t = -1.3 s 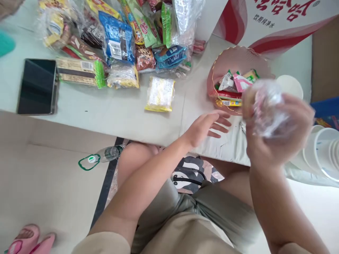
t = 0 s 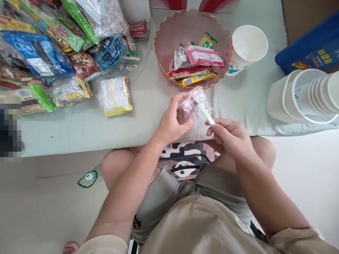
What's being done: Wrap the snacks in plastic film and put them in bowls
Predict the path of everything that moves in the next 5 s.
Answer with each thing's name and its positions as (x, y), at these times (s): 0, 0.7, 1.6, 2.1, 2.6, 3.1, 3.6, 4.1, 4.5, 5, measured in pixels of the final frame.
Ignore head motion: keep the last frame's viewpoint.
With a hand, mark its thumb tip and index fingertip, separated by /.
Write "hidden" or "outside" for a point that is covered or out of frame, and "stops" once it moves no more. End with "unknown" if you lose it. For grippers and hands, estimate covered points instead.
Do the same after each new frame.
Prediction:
white utility knife: (207, 115) (240, 107) (248, 104) stops
bunch of small pink snack packets: (192, 109) (195, 116) (189, 117) (190, 118) (192, 117) (193, 111) (192, 115) (193, 117) (192, 119) (193, 120)
clear plastic film strip: (195, 107) (196, 116) (182, 111) (173, 113) (182, 114) (188, 112) (178, 124) (182, 111) (188, 114) (188, 114)
left hand: (190, 120)/(188, 97) (194, 120)/(186, 110) (174, 111)/(173, 115) (134, 103)/(134, 111) (152, 112)/(148, 109) (170, 117)/(171, 117) (157, 102)/(155, 118) (142, 84)/(141, 97) (188, 121)/(185, 111) (177, 128)/(182, 114)
right hand: (211, 126)/(206, 129) (244, 117)/(242, 111) (189, 122)/(182, 114) (211, 118)/(209, 123) (224, 115)/(220, 113) (208, 119)/(205, 121) (204, 125)/(199, 118) unknown

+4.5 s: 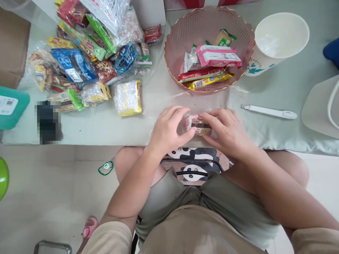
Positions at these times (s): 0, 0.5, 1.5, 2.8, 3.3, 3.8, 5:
bunch of small pink snack packets: (198, 125) (200, 126) (203, 135) (207, 33) stops
clear plastic film strip: (195, 113) (195, 113) (195, 113) (195, 113) (198, 123) (204, 127) (191, 113)
left hand: (192, 127)/(191, 116) (183, 133)/(189, 118) (192, 141)/(191, 118) (189, 146)/(194, 129) (186, 139)/(187, 141) (184, 138)/(185, 141) (161, 101)/(156, 104)
right hand: (203, 130)/(198, 116) (208, 130)/(202, 113) (208, 136)/(203, 133) (232, 75)/(234, 63) (221, 128)/(222, 119) unknown

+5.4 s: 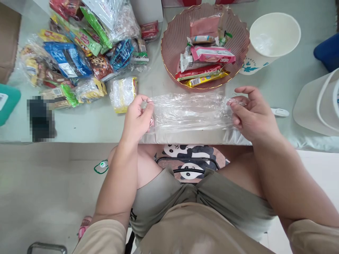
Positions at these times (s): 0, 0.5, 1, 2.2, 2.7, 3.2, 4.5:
clear plastic film strip: (191, 111) (191, 120) (192, 119) (219, 151) (207, 144) (208, 123) (205, 113)
left hand: (152, 105)/(152, 104) (154, 118)/(149, 119) (154, 120)/(145, 120) (179, 159)/(199, 137) (191, 142)/(195, 135) (190, 138)/(185, 145) (187, 119)/(189, 111)
right hand: (226, 103)/(233, 93) (225, 103)/(231, 92) (236, 100)/(236, 91) (228, 154)/(230, 153) (217, 155)/(209, 149) (221, 132)/(219, 143) (197, 137)/(197, 115)

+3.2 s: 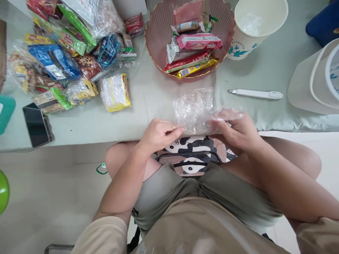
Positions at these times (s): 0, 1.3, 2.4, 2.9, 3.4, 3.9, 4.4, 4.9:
clear plastic film strip: (197, 111) (195, 103) (192, 109) (189, 108) (193, 106) (191, 110) (195, 110) (190, 110)
left hand: (183, 130)/(179, 137) (180, 111)/(181, 104) (177, 115)/(178, 105) (177, 111)/(177, 112) (179, 112)/(180, 113) (191, 118)/(188, 118) (192, 123)/(190, 120) (192, 117)/(179, 107)
right hand: (212, 120)/(212, 132) (190, 128)/(189, 106) (204, 110)/(204, 96) (197, 116)/(191, 114) (198, 114)/(191, 116) (200, 116)/(196, 114) (195, 125)/(198, 125) (191, 117)/(199, 100)

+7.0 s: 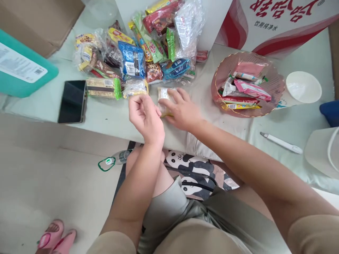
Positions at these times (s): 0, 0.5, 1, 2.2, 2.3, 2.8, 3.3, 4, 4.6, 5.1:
white utility knife: (281, 143) (281, 143) (279, 138) (269, 142) (264, 140) (262, 156) (278, 187) (269, 122) (284, 123) (284, 123)
bunch of yellow and white snack packets: (166, 100) (220, 133) (228, 131) (231, 136) (229, 136) (229, 136) (231, 137) (236, 139) (235, 139) (233, 136)
clear plastic film sheet: (165, 97) (221, 132) (228, 130) (231, 135) (229, 135) (229, 135) (231, 136) (236, 138) (238, 141) (240, 139)
left hand: (143, 90)/(147, 101) (211, 131)/(213, 123) (226, 139)/(231, 129) (223, 142)/(222, 123) (224, 143)/(221, 124) (223, 143)/(224, 124) (221, 141)/(223, 124) (237, 148)/(223, 131) (223, 137)/(228, 127) (223, 126)/(220, 130)
right hand: (165, 116)/(159, 103) (223, 148)/(216, 138) (278, 143)/(276, 140) (250, 134)/(256, 133) (246, 131)/(251, 130) (245, 147)/(245, 144) (254, 173)/(250, 169) (260, 130)/(267, 123) (250, 146)/(240, 148) (258, 144)/(254, 148)

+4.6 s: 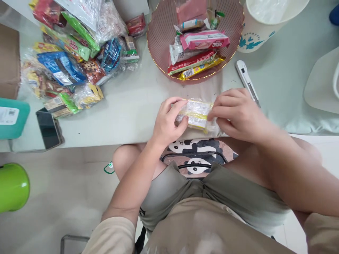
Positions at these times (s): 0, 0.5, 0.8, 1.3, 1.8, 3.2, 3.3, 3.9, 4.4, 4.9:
bunch of yellow and white snack packets: (195, 114) (193, 112) (192, 111) (191, 111) (191, 111) (191, 111) (191, 111) (187, 111) (186, 111) (188, 107)
clear plastic film sheet: (200, 115) (204, 112) (189, 111) (190, 112) (191, 112) (184, 125) (184, 125) (180, 127) (179, 128) (182, 125)
left hand: (185, 116)/(188, 102) (174, 106)/(176, 110) (127, 97)/(135, 101) (163, 111)/(164, 102) (161, 114)/(164, 111) (139, 125)/(146, 125) (152, 118)/(153, 110) (147, 86)/(151, 92) (142, 94)/(143, 101) (139, 92)/(139, 98)
right hand: (215, 116)/(206, 122) (233, 109)/(229, 116) (238, 103)/(230, 107) (217, 99)/(212, 98) (220, 103)/(217, 93) (226, 126)/(218, 113) (223, 124)/(215, 109) (196, 133)/(185, 131) (190, 122)/(183, 100) (194, 114)/(193, 101)

